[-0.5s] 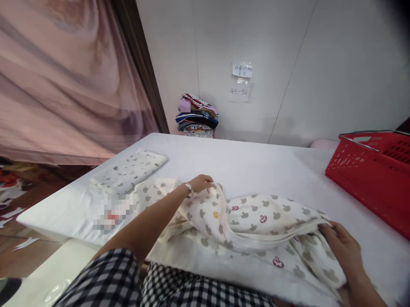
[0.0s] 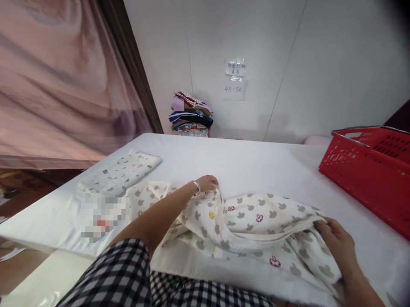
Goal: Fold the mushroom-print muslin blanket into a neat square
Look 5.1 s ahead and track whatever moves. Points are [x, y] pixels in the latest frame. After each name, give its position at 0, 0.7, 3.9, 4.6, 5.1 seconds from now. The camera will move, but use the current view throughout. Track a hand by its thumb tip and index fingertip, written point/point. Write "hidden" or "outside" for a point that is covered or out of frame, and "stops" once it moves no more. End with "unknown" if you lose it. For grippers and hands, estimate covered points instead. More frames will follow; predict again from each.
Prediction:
mushroom-print muslin blanket: [237, 229] [237, 227] [225, 167] [220, 183] [216, 181]
left hand: [213, 188]/[218, 186] [214, 193]/[216, 192] [148, 179]/[153, 179] [125, 202]/[133, 198] [173, 199]/[179, 196]
right hand: [317, 220]/[316, 219] [317, 221]/[316, 219] [270, 193]/[270, 198] [270, 224]/[267, 227] [274, 220]/[270, 212]

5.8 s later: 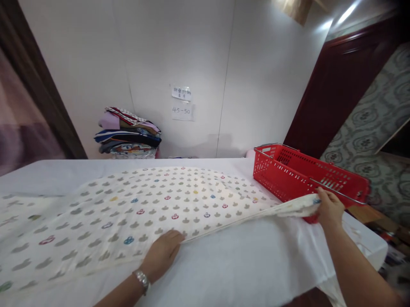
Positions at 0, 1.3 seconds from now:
mushroom-print muslin blanket: [163, 209] [162, 195]
left hand: [179, 244]/[185, 245] [176, 218]/[180, 215]
right hand: [319, 189]/[318, 192] [265, 126]/[265, 134]

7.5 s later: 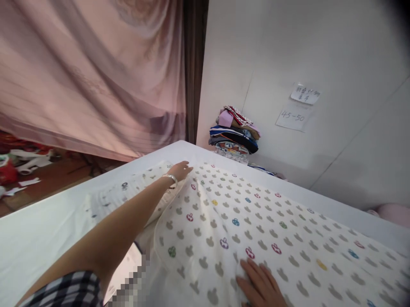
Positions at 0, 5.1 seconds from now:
mushroom-print muslin blanket: [282, 239] outside
left hand: [191, 169]/[189, 165] outside

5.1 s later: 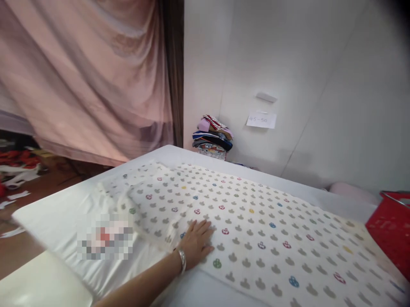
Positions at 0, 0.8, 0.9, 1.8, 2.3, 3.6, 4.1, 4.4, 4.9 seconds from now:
mushroom-print muslin blanket: [250, 230] [245, 226] [245, 228] [234, 222] [236, 221] [237, 219] [236, 220] [237, 220] [252, 230]
left hand: [211, 249]/[215, 232] [146, 245]/[151, 235] [143, 242]/[150, 235] [128, 228]/[132, 222] [130, 210]/[125, 218] [124, 211]/[123, 212] [128, 201]/[128, 203] [136, 193]/[134, 196] unknown

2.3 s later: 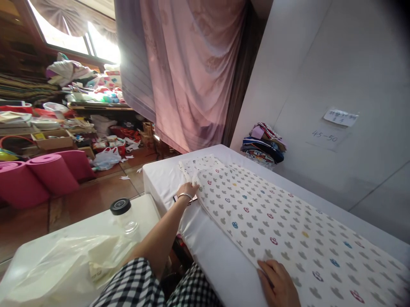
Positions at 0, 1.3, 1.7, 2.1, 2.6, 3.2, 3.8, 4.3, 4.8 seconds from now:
mushroom-print muslin blanket: [291, 230] [292, 229] [291, 230] [292, 230] [310, 247] [358, 283] [373, 294] [363, 290] [348, 270]
left hand: [199, 185]/[193, 190] [193, 184]/[193, 185] [197, 178]/[197, 179] [202, 174]/[199, 175] unknown
right hand: [260, 274]/[258, 262] [261, 273]/[258, 263] [261, 273]/[258, 263] [261, 272]/[259, 264] [262, 268]/[256, 264] [325, 266]/[316, 255] [347, 275]/[336, 268] [347, 300]/[343, 292] [359, 292]/[355, 274]

